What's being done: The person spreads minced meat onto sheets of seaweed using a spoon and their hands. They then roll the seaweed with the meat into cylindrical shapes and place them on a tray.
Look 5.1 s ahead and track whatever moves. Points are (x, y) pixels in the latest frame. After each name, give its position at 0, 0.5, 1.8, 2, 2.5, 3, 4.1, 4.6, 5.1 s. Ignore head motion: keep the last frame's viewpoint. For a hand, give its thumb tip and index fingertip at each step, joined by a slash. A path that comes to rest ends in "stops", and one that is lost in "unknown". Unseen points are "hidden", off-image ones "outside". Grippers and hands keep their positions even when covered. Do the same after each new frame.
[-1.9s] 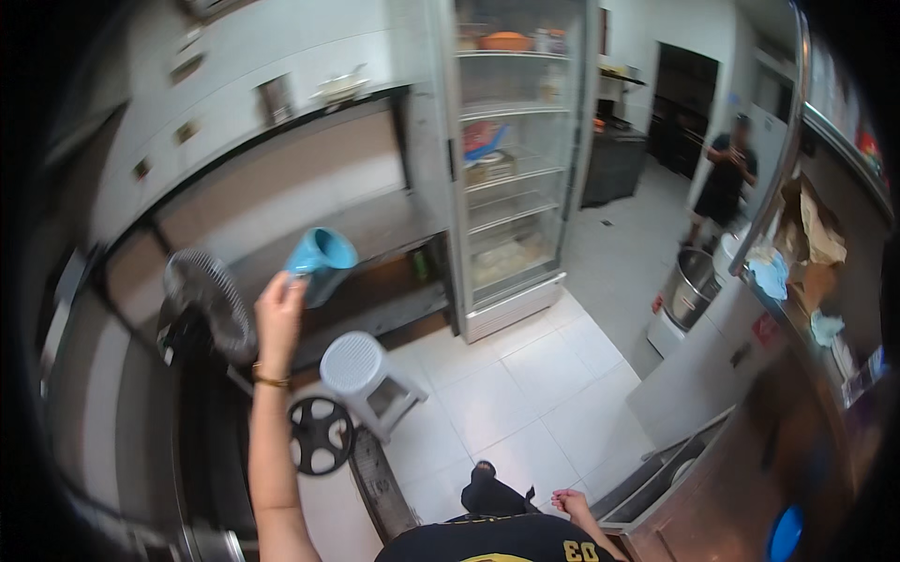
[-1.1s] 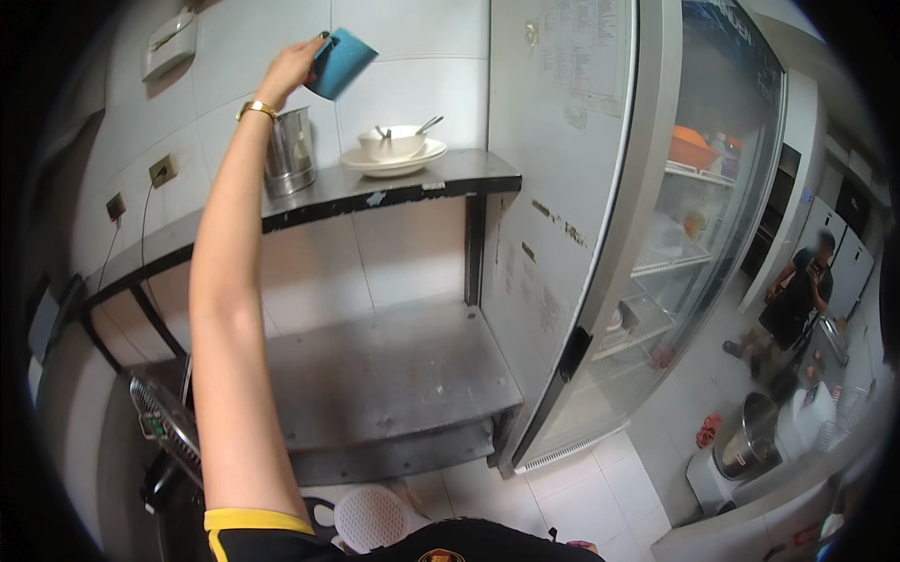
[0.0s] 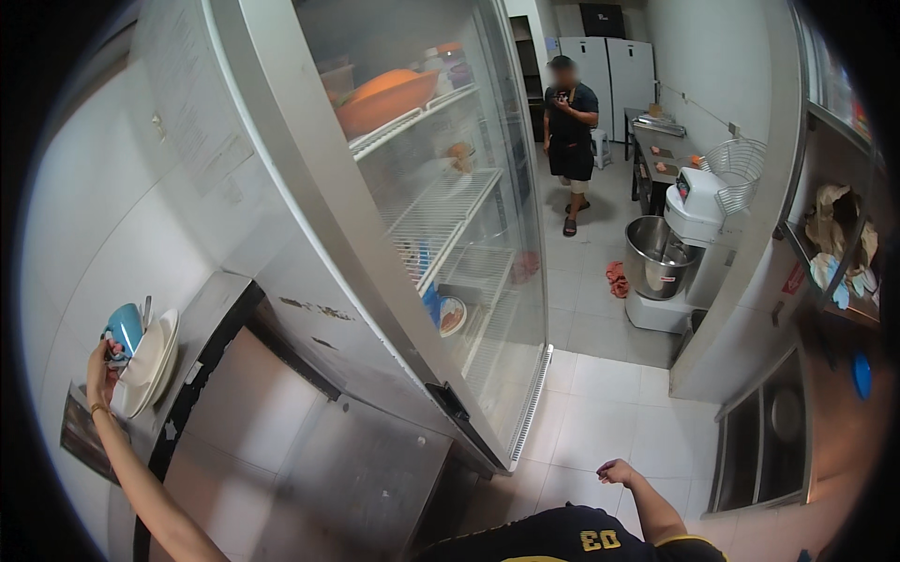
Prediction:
left hand: (102, 335)/(109, 344) (106, 353)/(112, 361) (618, 370)/(636, 362) (645, 353)/(647, 339) (635, 282)/(642, 285) (634, 266)/(637, 268) (604, 238)/(592, 227) (613, 256)/(608, 253) (608, 247)/(604, 247)
right hand: (600, 475)/(597, 474) (612, 472)/(608, 471) (644, 390)/(639, 351) (635, 344)/(629, 319) (626, 287)/(625, 271) (627, 271)/(623, 262) (583, 235)/(572, 250) (599, 243)/(596, 254) (595, 240)/(593, 251)

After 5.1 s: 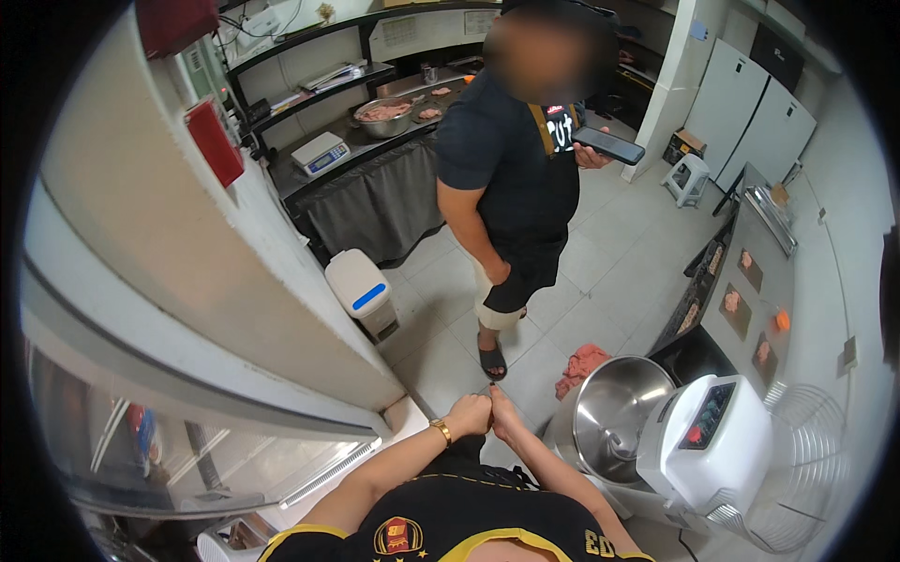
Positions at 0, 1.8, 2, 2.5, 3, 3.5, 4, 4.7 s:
white paper tissue: hidden hidden hidden hidden hidden (389, 47) (348, 68) (341, 75)
left hand: (486, 420)/(483, 414) (554, 263)/(546, 265) (551, 252)/(545, 256) (528, 216)/(527, 221) (535, 241)/(528, 245) (517, 216)/(516, 220) (532, 224)/(528, 230) (511, 194)/(513, 202)
right hand: (493, 384)/(479, 396) (621, 271)/(618, 274) (631, 265)/(628, 268) (610, 202)/(608, 205) (548, 177)/(545, 178) (462, 121)/(457, 125) (343, 68)/(340, 68) (335, 76)/(334, 77)

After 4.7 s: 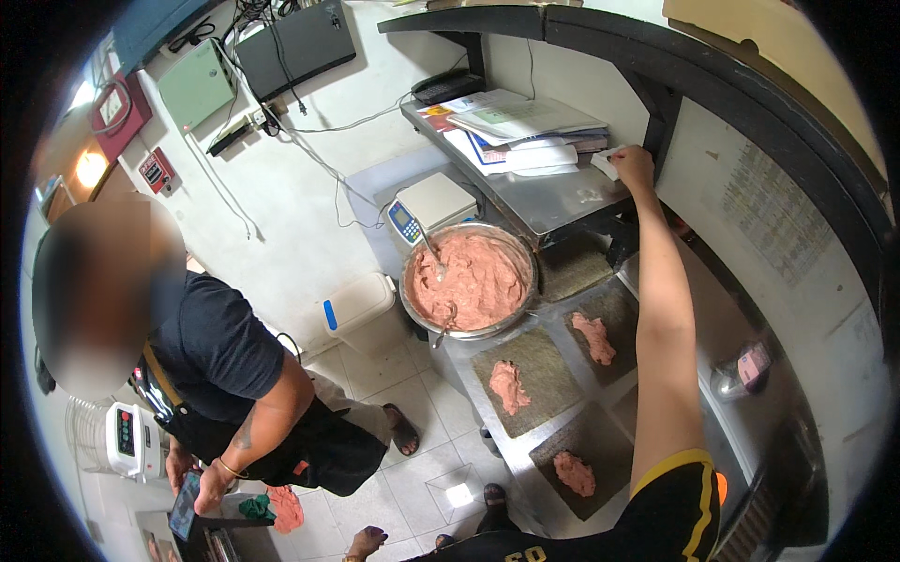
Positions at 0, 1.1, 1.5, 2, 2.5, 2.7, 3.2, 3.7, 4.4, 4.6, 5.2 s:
white paper tissue: (606, 163) (628, 135) (368, 457) (344, 555) outside outside outside outside (195, 476) (202, 423) (300, 384)
left hand: (386, 536)/(381, 535) (413, 513)/(413, 507) (368, 441)/(398, 423) (353, 501)/(377, 520) (384, 554)/(405, 546) outside outside outside (217, 464)/(227, 459) (214, 414)/(232, 418) (296, 343)/(301, 352)
right hand: (611, 157)/(614, 157) (644, 135)/(640, 131) (413, 448)/(411, 438) (368, 553)/(373, 535) outside/(373, 560) outside outside outside (219, 475)/(213, 463) (233, 428)/(230, 420) (317, 396)/(321, 395)

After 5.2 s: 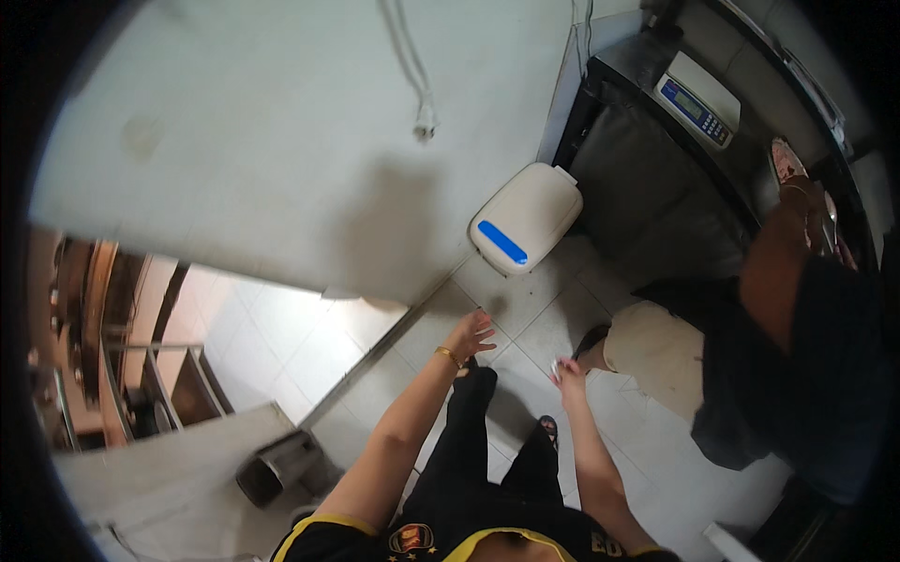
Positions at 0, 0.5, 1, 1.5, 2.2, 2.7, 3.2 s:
white paper tissue: (557, 368) (538, 442) (542, 428) hidden hidden hidden hidden
white trash bin lid with blue strip: (526, 218) (526, 218) (527, 216) (547, 193) hidden hidden hidden
left hand: (481, 308)/(491, 318) (488, 259)/(486, 266) (497, 260)/(497, 266) (506, 220)/(518, 222) unknown
right hand: (557, 367)/(557, 361) (541, 439)/(540, 436) (543, 424)/(544, 418) (548, 332)/(546, 323) unknown

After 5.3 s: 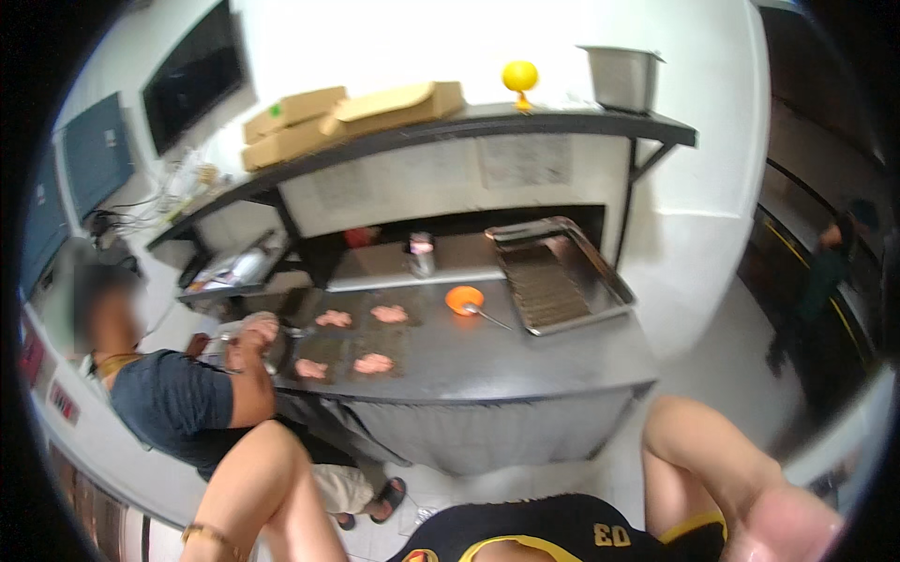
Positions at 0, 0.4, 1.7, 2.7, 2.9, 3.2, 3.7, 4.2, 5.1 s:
metal tray of seaweed rolls: (558, 274) (558, 274) (558, 274) (558, 274) (558, 274) (552, 276) (560, 287) (567, 310) (558, 309)

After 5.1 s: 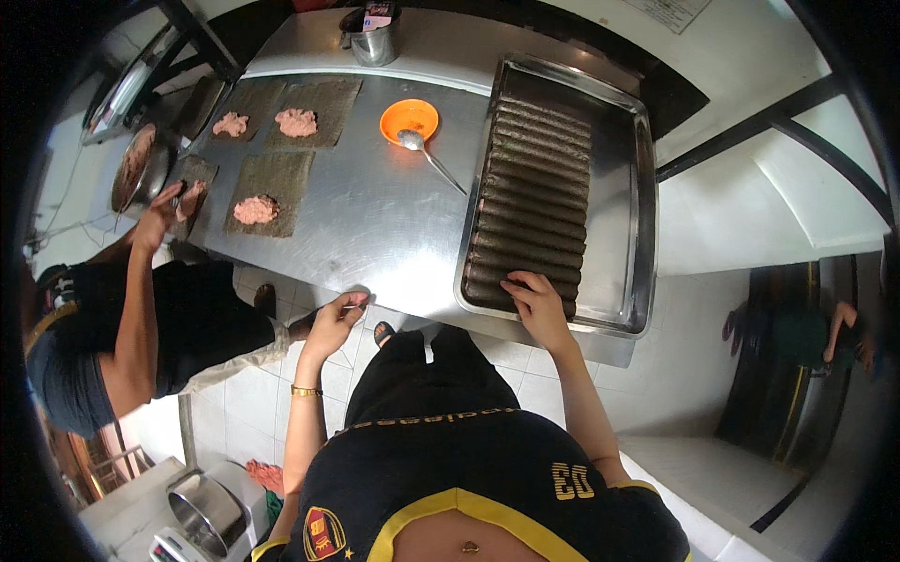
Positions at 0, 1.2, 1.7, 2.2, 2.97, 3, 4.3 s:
metal tray of seaweed rolls: (560, 197) (560, 197) (560, 197) (560, 197) (560, 197) (560, 197) (580, 145)
left hand: (359, 310)/(362, 299) (339, 405)/(340, 404) (345, 423)/(344, 420) (346, 426)/(343, 421) (346, 434)/(344, 431) (345, 432)/(343, 428) (274, 242)/(273, 239)
right hand: (515, 299)/(505, 285) (520, 230)/(513, 218) (524, 198)/(519, 185) (528, 170)/(523, 159) (542, 124)/(544, 110) (543, 120)/(545, 106) (561, 281)/(569, 268)

